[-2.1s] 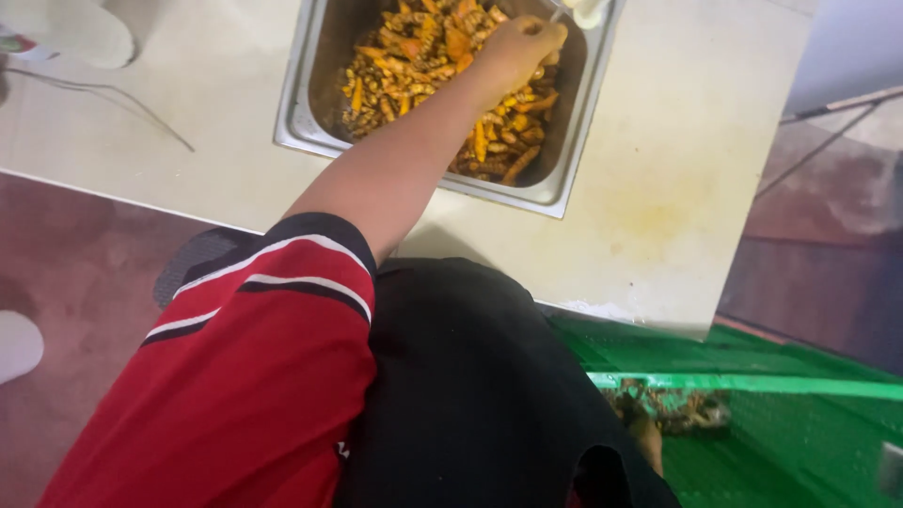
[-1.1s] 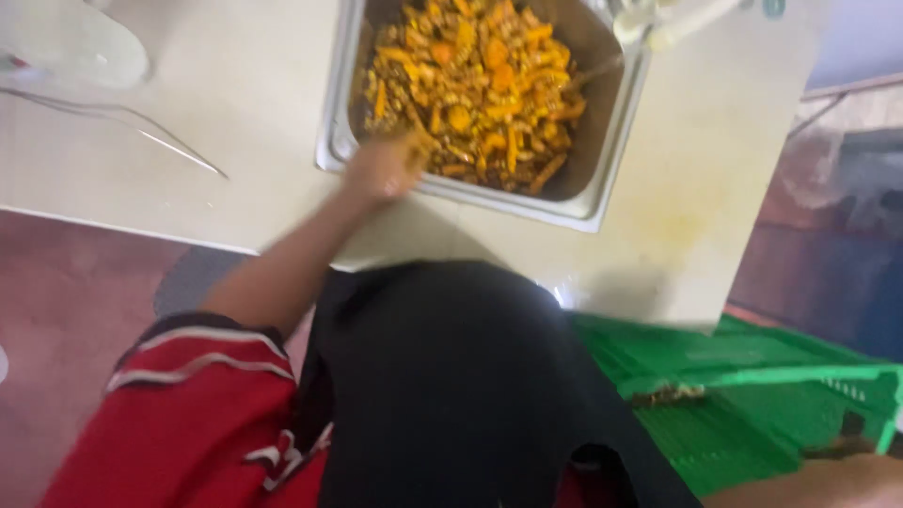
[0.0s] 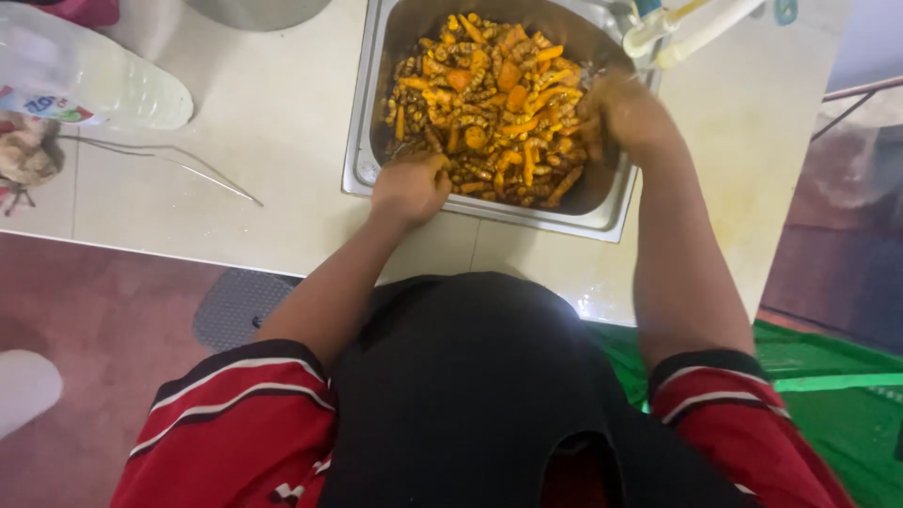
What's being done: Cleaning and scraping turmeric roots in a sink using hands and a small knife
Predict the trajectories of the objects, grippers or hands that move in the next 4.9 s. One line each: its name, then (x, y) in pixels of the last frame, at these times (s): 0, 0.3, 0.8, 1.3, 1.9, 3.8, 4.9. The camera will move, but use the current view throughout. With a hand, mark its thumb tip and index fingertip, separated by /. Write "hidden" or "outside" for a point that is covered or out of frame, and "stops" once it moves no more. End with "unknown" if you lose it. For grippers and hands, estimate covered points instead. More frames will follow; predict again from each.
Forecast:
small black-handled knife: (604, 124) (601, 112) (658, 185) (625, 164) (616, 172) (706, 202) (627, 207)
turmeric root: hidden hidden (613, 101) (595, 130) (595, 128) hidden hidden
left hand: (446, 179)/(438, 174) (492, 136)/(497, 123) (641, 77)/(638, 71) (614, 132)/(620, 120) (602, 128)/(608, 118) (491, 58)/(495, 63) (488, 116)/(480, 95)
right hand: (598, 114)/(590, 125) (606, 116)/(608, 109) (655, 175)/(662, 144) (625, 182)/(640, 126) (617, 193)/(630, 140) (705, 186)/(709, 171) (631, 179)/(616, 173)

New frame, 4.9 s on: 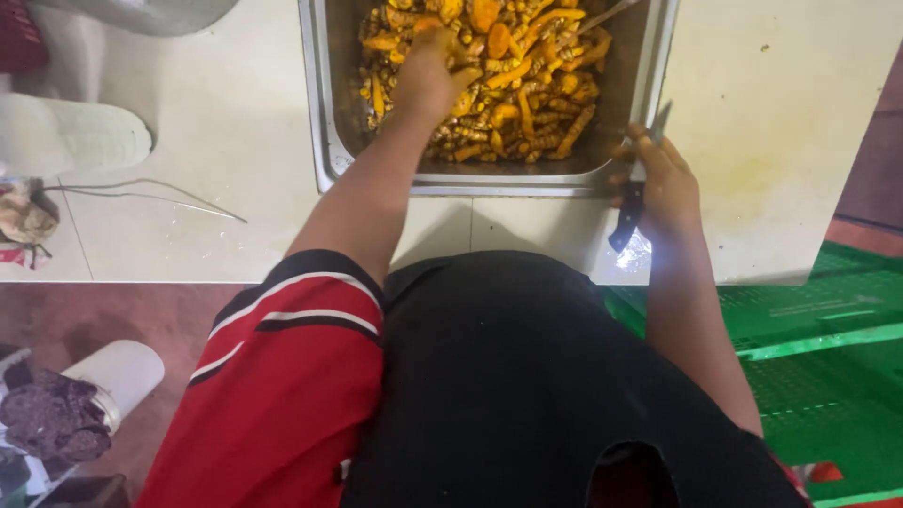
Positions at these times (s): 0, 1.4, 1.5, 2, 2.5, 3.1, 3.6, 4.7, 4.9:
small black-handled knife: (639, 172) (588, 143) (581, 140) (690, 172) (568, 169) (562, 163) (681, 172) (696, 165) (667, 189)
turmeric root: (454, 59) (557, 119) (553, 115) (519, 136) (547, 134) (538, 135) (490, 134) hidden hidden
turmeric root: hidden hidden hidden hidden hidden hidden hidden (408, 77) (426, 84)
left hand: (469, 76)/(457, 52) (562, 104)/(568, 103) (562, 116)/(566, 105) (531, 118)/(527, 116) (539, 120)/(550, 114) (546, 131)/(546, 116) (509, 138)/(500, 112) (396, 76)/(399, 57) (432, 80)/(448, 62)
right hand: (641, 140)/(625, 130) (587, 162)/(587, 122) (587, 158)/(588, 135) (700, 140)/(719, 108) (576, 193)/(576, 132) (570, 176)/(566, 139) (695, 132)/(719, 83) (718, 137)/(705, 119) (691, 142)/(700, 104)

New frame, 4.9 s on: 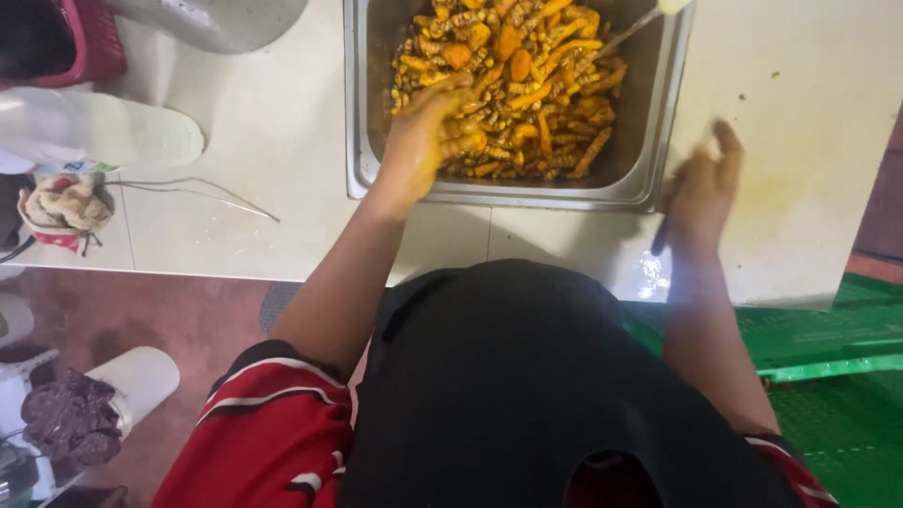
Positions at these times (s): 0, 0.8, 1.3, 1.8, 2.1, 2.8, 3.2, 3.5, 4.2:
small black-handled knife: (680, 200) (575, 162) (670, 190) (573, 175) (560, 166) (670, 203) (567, 170) (578, 162) (609, 179)
turmeric root: (454, 96) (551, 144) (534, 135) (547, 141) (544, 147) (549, 133) (554, 146) (560, 144) (550, 147)
left hand: (460, 91)/(475, 78) (555, 147)/(560, 118) (525, 130)/(546, 121) (536, 143)/(560, 126) (549, 142)/(564, 134) (542, 125)/(540, 123) (559, 140)/(552, 132) (558, 142)/(553, 138) (550, 146)/(551, 156)
right hand: (703, 155)/(712, 121) (581, 182)/(576, 132) (679, 141)/(696, 88) (577, 191)/(575, 134) (567, 184)/(563, 137) (676, 153)/(702, 108) (576, 188)/(569, 140) (582, 179)/(578, 134) (613, 180)/(621, 129)

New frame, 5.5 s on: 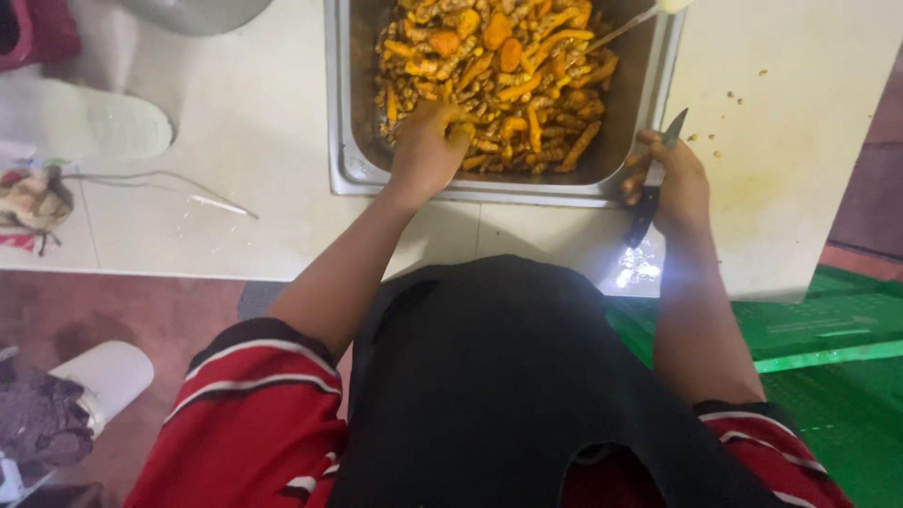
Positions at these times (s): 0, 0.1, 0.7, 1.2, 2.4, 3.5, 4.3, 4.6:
small black-handled knife: (655, 175) (655, 172) (660, 166) (662, 176) (608, 206) (698, 169) stops
turmeric root: hidden hidden (569, 47) (598, 55) (562, 129) hidden hidden hidden
left hand: (471, 124)/(466, 115) (486, 112)/(484, 101) (572, 51)/(570, 51) (605, 53)/(606, 69) (572, 135)/(569, 115) (453, 133)/(457, 140) (443, 92)/(437, 72) (424, 19)/(403, 32)
right hand: (653, 145)/(639, 137) (655, 145)/(642, 136) (666, 141)/(652, 126) (687, 141)/(658, 123) (610, 154)/(608, 131) (722, 139)/(707, 129) stops

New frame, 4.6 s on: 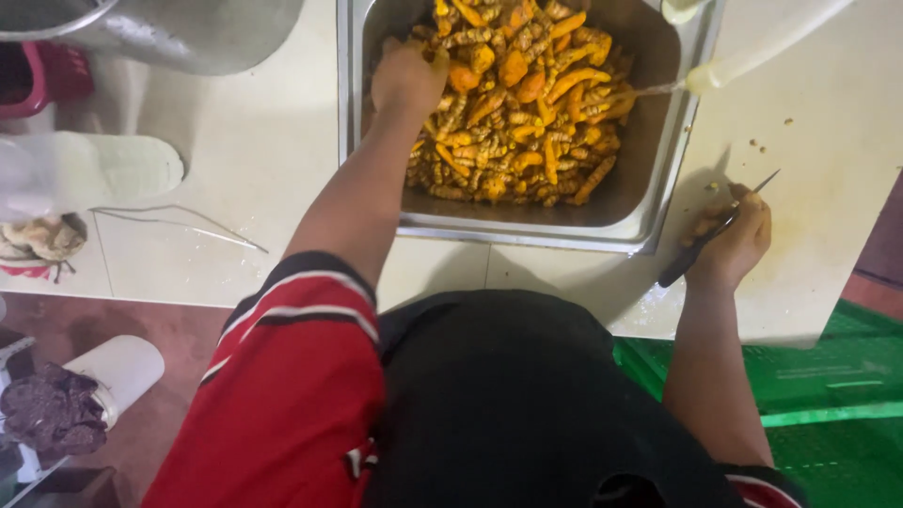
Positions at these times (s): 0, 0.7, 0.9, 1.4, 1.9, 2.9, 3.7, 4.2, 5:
small black-handled knife: (721, 226) (692, 242) (672, 237) (602, 220) (603, 210) (619, 238) (645, 235) (628, 275) (615, 272)
turmeric root: hidden (477, 87) (528, 141) (578, 208) (580, 214) (579, 223) (597, 208) (593, 225) (585, 217)
left hand: (443, 52)/(421, 61) (471, 84)/(475, 80) (532, 141)/(541, 125) (580, 208)/(570, 167) (586, 217)/(581, 185) (597, 229)/(592, 197) (592, 219)/(591, 192) (581, 234)/(590, 207) (590, 221)/(589, 198)
right hand: (751, 200)/(729, 189) (727, 201)/(714, 185) (616, 206)/(631, 143) (604, 241)/(623, 177) (608, 228)/(622, 179) (607, 248)/(610, 210) (655, 244)/(667, 194) (629, 254)/(622, 212) (620, 285)/(636, 225)

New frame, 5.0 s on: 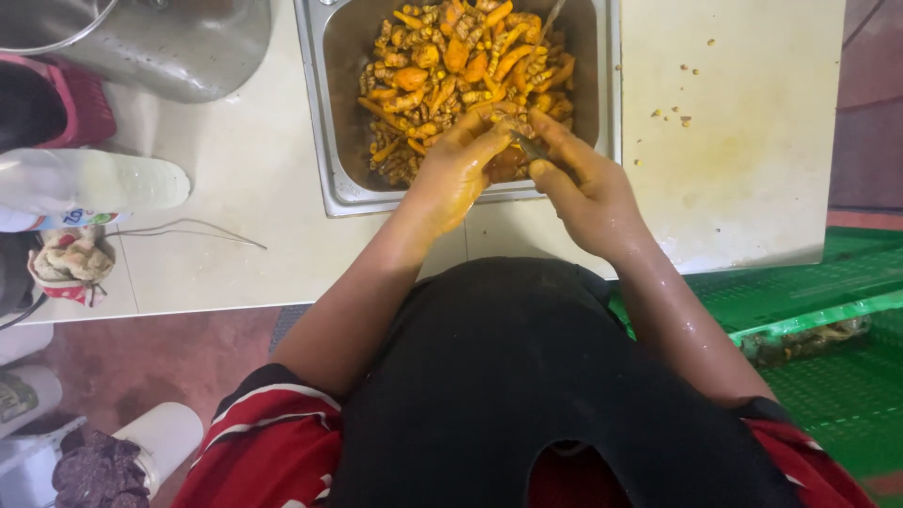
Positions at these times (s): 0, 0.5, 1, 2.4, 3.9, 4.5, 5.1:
small black-handled knife: (536, 152) (526, 150) (640, 165) (638, 170) (615, 175) (522, 143) (510, 161)
turmeric root: (512, 127) (502, 125) (457, 107) hidden hidden hidden hidden
turmeric root: hidden hidden hidden hidden hidden (466, 109) (474, 151)
left hand: (514, 125)/(513, 112) (513, 126)/(515, 111) (461, 108)/(465, 88) (435, 112)/(432, 98) (461, 135)/(444, 119) (456, 102)/(465, 91) (488, 154)/(489, 128)
right hand: (545, 165)/(540, 103) (534, 163)/(526, 121) (648, 96)/(640, 78) (651, 116)/(657, 88) (614, 132)/(626, 102) (518, 151)/(511, 101) (519, 180)/(508, 127)

